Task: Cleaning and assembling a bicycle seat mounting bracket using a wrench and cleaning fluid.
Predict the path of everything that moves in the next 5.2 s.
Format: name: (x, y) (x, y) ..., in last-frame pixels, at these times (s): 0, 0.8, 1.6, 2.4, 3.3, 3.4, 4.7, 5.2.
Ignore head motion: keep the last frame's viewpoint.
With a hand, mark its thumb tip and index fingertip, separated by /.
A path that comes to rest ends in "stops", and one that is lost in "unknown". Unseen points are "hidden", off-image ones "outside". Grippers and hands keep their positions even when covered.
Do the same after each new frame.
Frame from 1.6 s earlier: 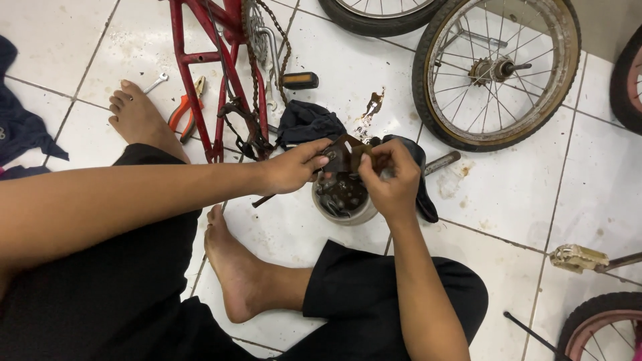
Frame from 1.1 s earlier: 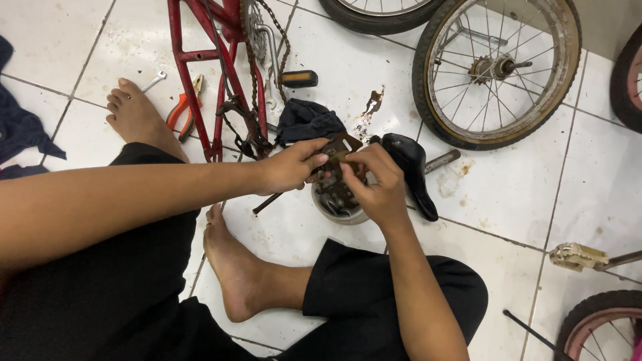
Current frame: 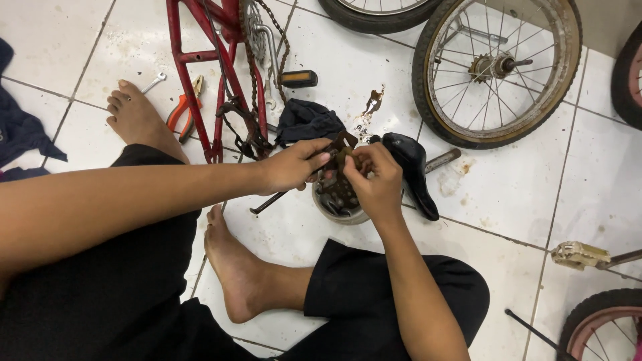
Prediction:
rusty metal kickstand with mounting bracket: (333, 152) (329, 158) (332, 163) (323, 173) (327, 170) (327, 170) (332, 171) (335, 163)
small brown scouring pad: (348, 158) (344, 155) (352, 152) (339, 164) (345, 160) (348, 160) (359, 153) (378, 148)
left hand: (323, 155)/(338, 147) (322, 162)/(339, 153) (332, 174)/(343, 165) (329, 182)/(327, 178) (326, 181)/(325, 177) (327, 182)/(327, 176) (332, 188)/(337, 182) (332, 183)/(334, 175)
right hand: (349, 157)/(353, 155) (346, 152)/(352, 150) (356, 152)/(363, 149) (336, 164)/(331, 157) (345, 160)/(346, 156) (349, 161)/(350, 156) (353, 158)/(361, 152) (373, 154)/(381, 149)

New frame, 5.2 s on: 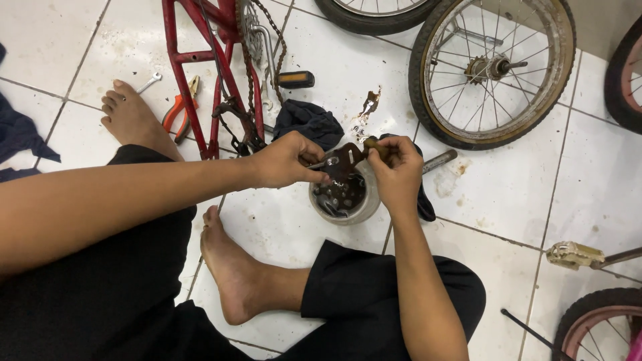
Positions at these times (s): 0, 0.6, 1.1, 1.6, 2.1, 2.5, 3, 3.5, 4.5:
rusty metal kickstand with mounting bracket: (332, 162) (329, 150) (330, 148) (326, 145) (325, 145) (325, 145) (326, 147) (323, 144) (320, 159)
small brown scouring pad: (375, 147) (359, 151) (365, 146) (366, 141) (370, 139) (367, 139) (373, 137) (370, 138) (372, 145)
left hand: (329, 182)/(331, 174) (328, 169)/(327, 166) (330, 168)/(330, 164) (322, 159)/(325, 162) (324, 155)/(328, 158) (321, 155)/(324, 161) (321, 158)/(325, 163) (320, 153)/(327, 158) (328, 151)/(317, 167)
right hand: (370, 153)/(378, 148) (354, 153)/(363, 149) (359, 150)/(367, 147) (363, 145)/(370, 142) (370, 142)/(377, 140) (365, 144)/(373, 143) (374, 141)/(383, 141) (373, 140)/(379, 141) (378, 142)/(383, 145)

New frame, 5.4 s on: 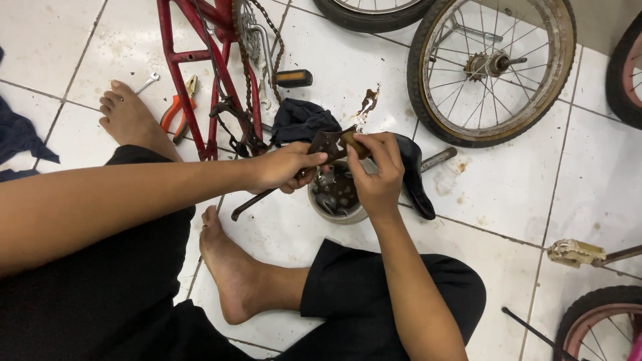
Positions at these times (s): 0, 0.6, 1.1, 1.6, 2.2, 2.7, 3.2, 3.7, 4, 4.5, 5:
rusty metal kickstand with mounting bracket: (323, 147) (322, 147) (320, 137) (320, 137) (321, 140) (321, 135) (324, 160) (323, 169) (324, 169) (329, 166) (333, 141)
small brown scouring pad: (355, 143) (355, 144) (354, 145) (342, 148) (332, 153) (322, 152) (349, 143) (339, 153) (342, 154) (355, 148) (357, 152)
left hand: (323, 154)/(322, 170) (323, 157)/(322, 174) (320, 154)/(323, 162) (315, 161)/(321, 158) (314, 163)/(324, 160) (312, 162)/(325, 156) (316, 173)/(323, 177) (314, 181)/(316, 183) (316, 183)/(316, 186) (324, 181)/(322, 184) (330, 161)/(332, 166)
right hand: (351, 142)/(355, 138) (356, 143)/(355, 139) (353, 144)/(356, 141) (340, 151)/(342, 146) (333, 155)/(335, 151) (326, 158)/(324, 155) (355, 150)/(352, 143) (352, 154)/(336, 153) (355, 151)/(340, 153) (367, 148)/(356, 147) (358, 153)/(362, 155)

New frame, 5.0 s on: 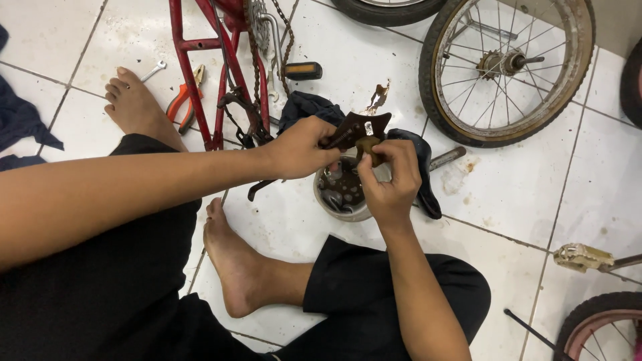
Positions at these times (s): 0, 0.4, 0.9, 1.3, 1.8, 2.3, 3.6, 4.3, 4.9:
rusty metal kickstand with mounting bracket: (342, 135) (337, 148) (338, 143) (339, 136) (339, 128) (338, 132) (337, 136) (332, 133) (335, 128)
small brown scouring pad: (367, 147) (360, 143) (359, 143) (359, 143) (353, 145) (361, 143) (353, 144) (346, 152) (343, 149)
left hand: (339, 155)/(340, 161) (337, 162)/(338, 169) (334, 160)/(339, 166) (338, 158)/(343, 166) (336, 144)/(339, 158) (338, 146)/(336, 166) (328, 156)/(338, 157) (330, 147)/(341, 143) (334, 136)/(344, 135)
right hand: (369, 148)/(373, 150) (362, 148)/(364, 152) (361, 148)/(366, 151) (359, 149)/(363, 152) (355, 152)/(359, 154) (363, 152)/(369, 156) (356, 154)/(359, 155) (351, 160)/(356, 153) (348, 157)/(347, 149)

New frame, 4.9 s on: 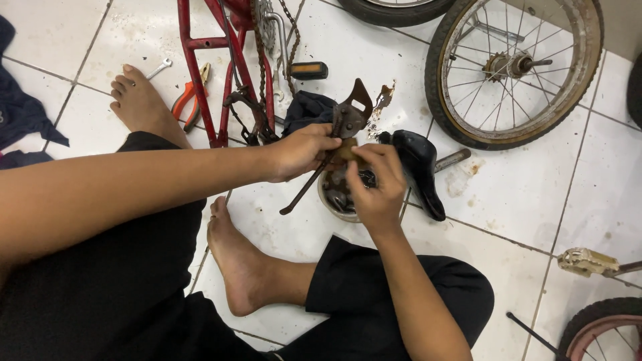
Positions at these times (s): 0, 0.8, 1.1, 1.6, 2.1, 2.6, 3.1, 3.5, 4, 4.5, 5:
rusty metal kickstand with mounting bracket: (339, 130) (331, 119) (332, 121) (328, 113) (336, 117) (333, 119) (335, 121) (339, 140) (337, 146) (350, 137) (404, 146)
small brown scouring pad: (347, 151) (315, 174) (337, 156) (333, 158) (335, 155) (311, 174) (301, 194) (337, 161) (342, 183) stops
left hand: (338, 138)/(348, 137) (334, 123)/(341, 120) (338, 128)/(345, 125) (329, 118)/(337, 115) (336, 125)/(345, 120) (326, 113)/(343, 111) (326, 124)/(343, 121) (332, 144)/(340, 137) (331, 148)/(338, 142) (350, 140)/(353, 130) (407, 158)/(400, 143)
right hand: (352, 159)/(351, 151) (318, 177)/(313, 175) (348, 162)/(344, 159) (338, 167)/(338, 163) (343, 164)/(345, 159) (319, 182)/(319, 178) (310, 198)/(305, 197) (349, 163)/(346, 161) (352, 179)/(350, 172) (324, 178)/(332, 171) (377, 166)/(372, 167)

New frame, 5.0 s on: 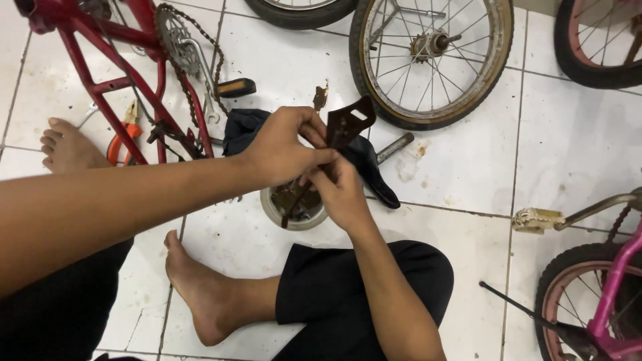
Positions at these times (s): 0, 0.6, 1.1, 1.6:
rusty metal kickstand with mounting bracket: (332, 143) (378, 128) (409, 126) (388, 128)
black bicycle saddle with seat post: (365, 164) (351, 147) (390, 169) (438, 183)
left hand: (334, 157)/(326, 142) (329, 152)/(331, 122) (368, 176)/(372, 158) (338, 158)/(325, 152)
right hand: (310, 168)/(305, 169) (373, 142)/(364, 136) (404, 137)/(398, 129) (377, 134)/(371, 138)

